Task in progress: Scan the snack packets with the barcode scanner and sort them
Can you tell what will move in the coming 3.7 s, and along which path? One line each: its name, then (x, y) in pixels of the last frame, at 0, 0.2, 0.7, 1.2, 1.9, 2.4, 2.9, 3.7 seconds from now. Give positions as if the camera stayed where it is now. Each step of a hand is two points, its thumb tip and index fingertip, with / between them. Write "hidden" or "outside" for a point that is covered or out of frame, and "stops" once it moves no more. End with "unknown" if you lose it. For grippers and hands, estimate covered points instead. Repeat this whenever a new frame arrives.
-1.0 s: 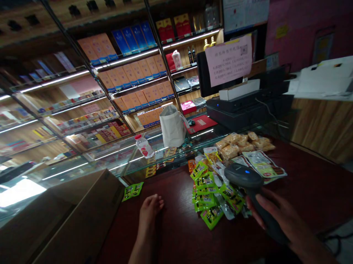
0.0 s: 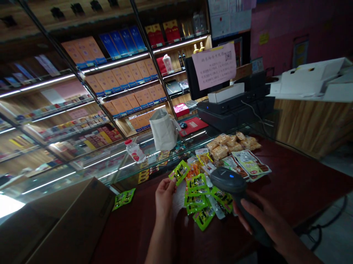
dark gray barcode scanner: (236, 191) (219, 201) (204, 207) (207, 206) (222, 200) (247, 181) (258, 185) (225, 198)
green snack packet: (180, 172) (175, 178) (169, 186) (157, 192) (116, 205) (117, 202) stops
green snack packet: (196, 181) (196, 181) (196, 181) (196, 181) (196, 181) (196, 181) (197, 182) (174, 186)
left hand: (177, 178)/(174, 182) (170, 186)/(168, 186) (162, 194)/(161, 194) (152, 201)/(150, 202) (107, 206)/(110, 207) (141, 198)/(141, 200) (194, 187)/(188, 181) (170, 195)/(168, 198)
right hand: (238, 198)/(236, 210) (222, 209)/(219, 217) (205, 218)/(206, 224) (207, 217)/(208, 230) (227, 210)/(226, 222) (246, 188)/(243, 196) (259, 191)/(254, 202) (227, 207)/(225, 219)

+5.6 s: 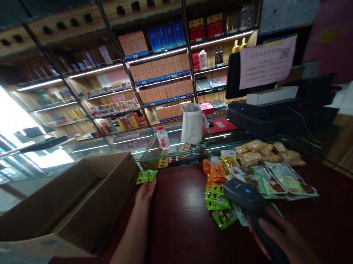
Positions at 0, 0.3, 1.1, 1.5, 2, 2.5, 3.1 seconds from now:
dark gray barcode scanner: (252, 205) (282, 195) (303, 198) (272, 194) (233, 208) (229, 207) (227, 207)
green snack packet: (251, 199) (251, 199) (254, 200) (212, 186) (194, 183) stops
left hand: (147, 181)/(148, 179) (170, 182)/(170, 183) (243, 198)/(239, 199) (207, 192)/(200, 195) (190, 195)/(187, 195) stops
right hand: (263, 218)/(254, 226) (285, 202)/(274, 206) (307, 206)/(292, 210) (275, 204)/(267, 212) (237, 220)/(232, 234) (233, 218)/(229, 234) (231, 219)/(228, 235)

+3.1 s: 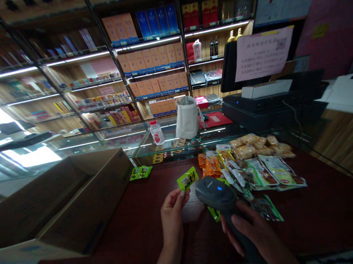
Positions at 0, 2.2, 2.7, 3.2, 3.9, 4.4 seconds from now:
dark gray barcode scanner: (224, 203) hidden (284, 189) (295, 194) (253, 194) (250, 194)
green snack packet: (188, 179) hidden (140, 168) stops
green snack packet: hidden (213, 195) (213, 195) (214, 193) (222, 203) (222, 196)

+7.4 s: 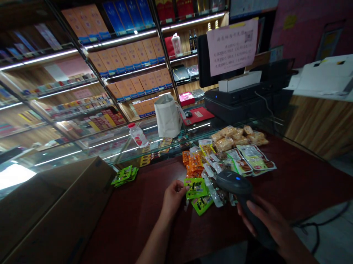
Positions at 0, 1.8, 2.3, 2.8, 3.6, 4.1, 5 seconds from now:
dark gray barcode scanner: (242, 192) (225, 205) (226, 204) (227, 204) (239, 202) (232, 208) hidden
green snack packet: (195, 188) (142, 178) (117, 179) (117, 179) hidden hidden hidden
green snack packet: hidden (193, 194) (193, 194) (193, 194) (194, 193) (187, 192) (144, 184)
left hand: (190, 187)/(183, 189) (142, 187)/(139, 187) (109, 180)/(112, 180) (124, 179)/(125, 185) (191, 197)/(185, 194) (183, 195)/(181, 197) (143, 190)/(140, 192)
right hand: (244, 200)/(239, 209) (228, 216)/(228, 229) unknown

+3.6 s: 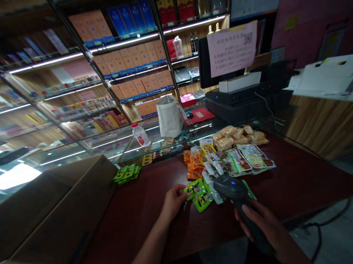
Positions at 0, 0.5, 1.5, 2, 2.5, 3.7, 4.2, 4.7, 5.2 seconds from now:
dark gray barcode scanner: (237, 197) (230, 203) hidden hidden (239, 205) (248, 212) stops
green snack packet: (194, 188) (188, 187) (146, 180) (121, 175) (125, 178) hidden hidden hidden hidden
left hand: (192, 194)/(186, 191) (184, 191)/(182, 194) (146, 187)/(142, 189) (117, 173)/(120, 174) unknown
right hand: (239, 204)/(237, 217) (233, 211)/(230, 222) unknown

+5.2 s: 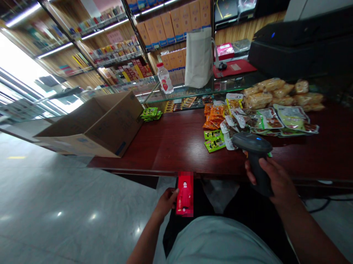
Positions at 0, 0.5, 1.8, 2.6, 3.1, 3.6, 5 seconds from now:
left hand: (179, 189)/(178, 193) (176, 188)/(177, 194) (177, 193)/(178, 199) (179, 196)/(179, 196) (179, 195)/(178, 195) (180, 192)/(180, 192) unknown

